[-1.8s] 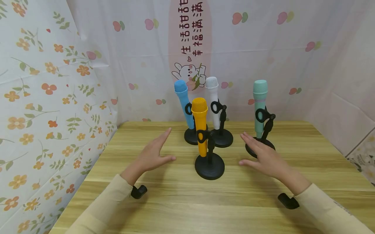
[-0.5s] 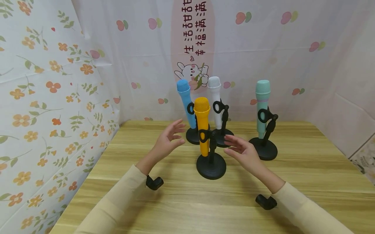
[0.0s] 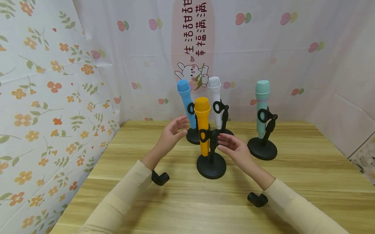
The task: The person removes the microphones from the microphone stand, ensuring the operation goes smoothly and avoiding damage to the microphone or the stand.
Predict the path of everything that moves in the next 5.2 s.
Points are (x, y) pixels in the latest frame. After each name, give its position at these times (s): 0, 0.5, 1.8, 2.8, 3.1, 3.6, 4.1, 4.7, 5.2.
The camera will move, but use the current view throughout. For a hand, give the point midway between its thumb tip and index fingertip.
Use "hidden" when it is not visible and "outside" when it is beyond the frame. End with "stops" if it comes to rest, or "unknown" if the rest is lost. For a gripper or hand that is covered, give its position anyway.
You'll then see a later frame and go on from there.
left hand: (189, 124) (194, 118) (203, 117) stops

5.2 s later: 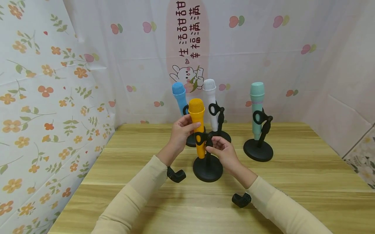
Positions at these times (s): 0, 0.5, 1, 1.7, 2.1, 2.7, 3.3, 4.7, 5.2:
orange toy microphone: (199, 127) (198, 124) (198, 121) (196, 120) (194, 118) (193, 117) (191, 117) (182, 118) (182, 121)
left hand: (200, 118) (200, 116) (199, 112) (196, 109) (195, 108) (193, 107) (190, 106) (180, 108) (180, 109)

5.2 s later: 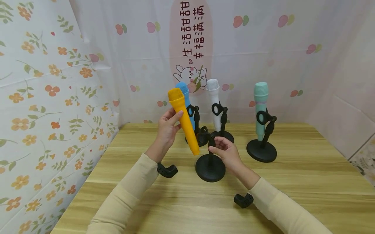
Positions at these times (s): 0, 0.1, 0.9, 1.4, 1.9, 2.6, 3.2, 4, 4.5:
orange toy microphone: (185, 121) (185, 122) (181, 131) (179, 137) (175, 142) (168, 151) (159, 159) (141, 166) (129, 172)
black microphone stand: (211, 156) (211, 156) (211, 156) (211, 156) (211, 156) (210, 155) (204, 152) (189, 145) (180, 141)
left hand: (183, 109) (183, 109) (181, 117) (177, 120) (173, 124) (168, 132) (160, 139) (141, 146) (130, 150)
right hand: (213, 144) (213, 144) (213, 144) (213, 144) (213, 145) (212, 143) (205, 140) (191, 133) (180, 129)

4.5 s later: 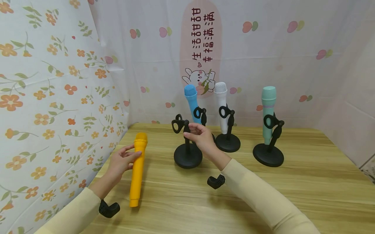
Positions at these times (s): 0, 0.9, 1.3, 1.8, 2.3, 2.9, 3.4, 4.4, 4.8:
orange toy microphone: (138, 169) (128, 178) (125, 183) (124, 187) (123, 188) stops
black microphone stand: (187, 142) (176, 134) (173, 132) stops
left hand: (139, 148) (133, 157) (132, 162) (131, 166) (131, 167) stops
right hand: (188, 129) (175, 121) (172, 120) stops

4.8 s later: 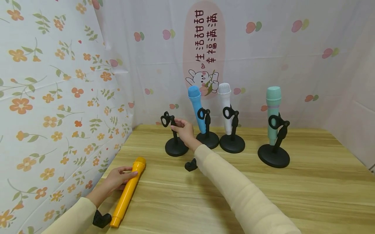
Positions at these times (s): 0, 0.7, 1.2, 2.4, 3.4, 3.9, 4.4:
left hand: (136, 171) (136, 171) (133, 169) (136, 157) (153, 145) (165, 139) (178, 132)
right hand: (174, 123) (174, 122) (176, 122) (183, 128) (196, 129) (205, 128) (211, 127)

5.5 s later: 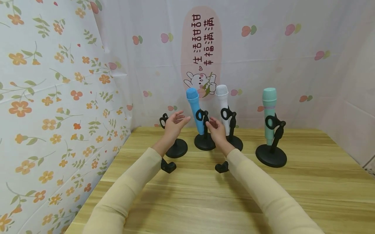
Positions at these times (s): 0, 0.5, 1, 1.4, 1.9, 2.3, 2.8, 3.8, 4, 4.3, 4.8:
blue toy microphone: (196, 111) (196, 111) (196, 111) (196, 111) (196, 111) (196, 111) (196, 111) (196, 111) (197, 112) (199, 114) (202, 117)
black microphone stand: (206, 131) (206, 131) (206, 131) (206, 131) (206, 131) (206, 131) (205, 132) (206, 134) (207, 135) (210, 137) (213, 142)
left hand: (189, 114) (191, 108) (193, 105) (195, 103) (196, 102) (196, 102) (195, 101) (195, 101) (196, 101) (197, 103) (200, 107)
right hand: (211, 120) (209, 117) (208, 116) (208, 116) (208, 116) (208, 117) (208, 117) (208, 118) (209, 120) (211, 122) (215, 127)

